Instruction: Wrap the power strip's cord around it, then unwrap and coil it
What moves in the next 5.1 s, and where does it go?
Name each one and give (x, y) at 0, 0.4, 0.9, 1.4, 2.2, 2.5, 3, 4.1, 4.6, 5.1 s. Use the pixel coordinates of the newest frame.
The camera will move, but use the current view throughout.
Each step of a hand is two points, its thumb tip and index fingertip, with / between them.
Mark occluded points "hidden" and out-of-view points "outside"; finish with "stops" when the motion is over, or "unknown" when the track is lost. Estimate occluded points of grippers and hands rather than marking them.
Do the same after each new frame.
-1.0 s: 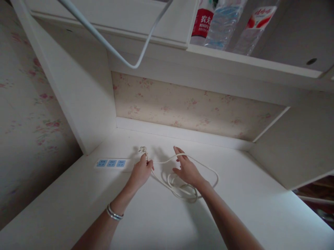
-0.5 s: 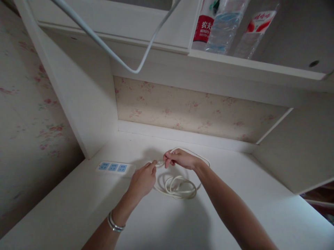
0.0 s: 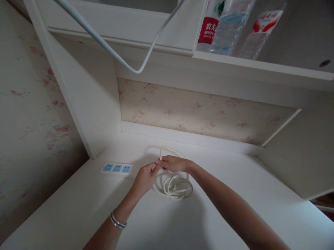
white power cord with plug: (175, 185) (180, 176) (203, 176) (191, 182) (158, 175) (156, 174) (158, 177) (187, 168) (180, 173) (164, 176)
left hand: (160, 165)/(161, 170) (149, 159)/(144, 170) (141, 152)/(138, 162) (155, 161)/(159, 159) (157, 163)/(161, 169) (153, 160)/(152, 168) (154, 163)/(156, 172) (151, 156)/(149, 166) (157, 162)/(159, 160) (163, 173)/(164, 171)

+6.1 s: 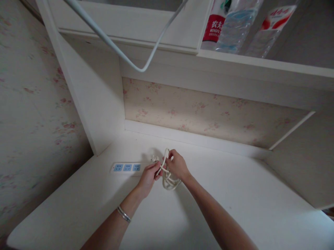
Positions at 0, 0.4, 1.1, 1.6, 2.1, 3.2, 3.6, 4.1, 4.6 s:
white power cord with plug: (169, 178) (169, 180) (178, 179) (176, 180) (175, 173) (165, 150) (167, 142) (162, 140) (164, 141)
white power strip with blue sockets: (128, 167) (128, 167) (128, 167) (128, 167) (128, 167) (120, 158) (117, 161) (123, 157) (127, 157)
left hand: (161, 162)/(164, 168) (162, 163)/(162, 172) (163, 166)/(160, 170) (170, 170)/(168, 164) (165, 168)/(168, 165) (160, 161)/(160, 160) (155, 145)/(155, 145) (152, 135)/(149, 133) (165, 161)/(167, 162)
right hand: (166, 158)/(165, 155) (164, 169)/(157, 161) (181, 162)/(181, 163) (176, 164)/(175, 162) (183, 153)/(182, 154) (171, 144)/(169, 144) (164, 176)/(160, 177) (159, 185)/(154, 188) (161, 183)/(156, 187)

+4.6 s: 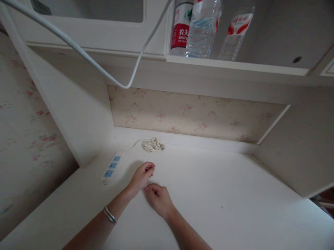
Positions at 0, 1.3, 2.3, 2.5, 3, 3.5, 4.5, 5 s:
left hand: (154, 167)/(156, 167) (163, 186)/(167, 190) stops
right hand: (149, 190)/(144, 196) (152, 196)/(147, 201) stops

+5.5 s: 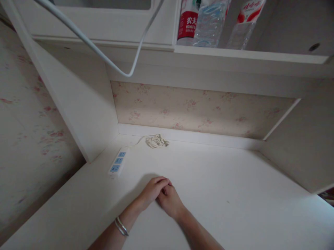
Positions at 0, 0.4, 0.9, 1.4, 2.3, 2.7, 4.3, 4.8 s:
white power cord with plug: (156, 142) (156, 142) (156, 142) (156, 142) (154, 141) (154, 140) (165, 171) (169, 173)
left hand: (169, 181)/(172, 185) (169, 181)/(173, 185) (169, 181)/(173, 185) (169, 181)/(173, 185) (159, 172)/(160, 174) (159, 171)/(160, 173) (158, 169)/(160, 169) (162, 174)/(164, 168)
right hand: (158, 191)/(154, 195) (158, 190)/(154, 195) (158, 190)/(154, 194) (158, 190)/(153, 194) (159, 152)/(161, 145) (153, 150)/(156, 146) (177, 173)/(177, 173) (177, 175)/(181, 163)

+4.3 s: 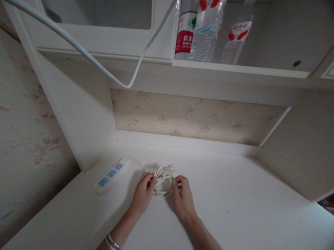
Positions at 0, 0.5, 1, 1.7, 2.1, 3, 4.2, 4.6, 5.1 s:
white power cord with plug: (164, 181) (167, 182) (169, 187) (169, 187) (169, 186) (169, 188) (168, 187) (169, 186) (171, 184)
left hand: (156, 178)/(158, 178) (160, 183)/(162, 176) (161, 184)/(165, 184) (161, 183)/(162, 186) (166, 188)/(162, 189) (162, 183)/(161, 191) (165, 185)/(158, 192) (162, 181)/(159, 190) (162, 182)/(161, 190)
right hand: (176, 182)/(176, 182) (176, 184)/(180, 171) (180, 186)/(180, 179) (175, 189)/(173, 183) (173, 189)/(171, 185) (172, 192)/(172, 187) (174, 187)/(171, 187) (177, 182)/(172, 183) (181, 178)/(176, 184)

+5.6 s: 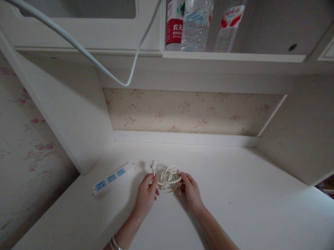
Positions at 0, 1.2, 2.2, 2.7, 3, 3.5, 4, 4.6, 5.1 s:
white power cord with plug: (169, 179) (169, 176) (167, 179) (172, 179) (172, 179) (169, 185) (171, 185) (169, 189) (169, 186)
left hand: (159, 176)/(159, 181) (164, 183)/(161, 182) (159, 178)/(158, 178) stops
right hand: (183, 172)/(178, 178) (172, 181)/(174, 181) (173, 180)/(172, 180) (165, 191)/(167, 190) (167, 187)/(168, 192) (173, 182)/(173, 191) (171, 196)/(175, 202) (173, 194)/(178, 199) (174, 192)/(173, 197)

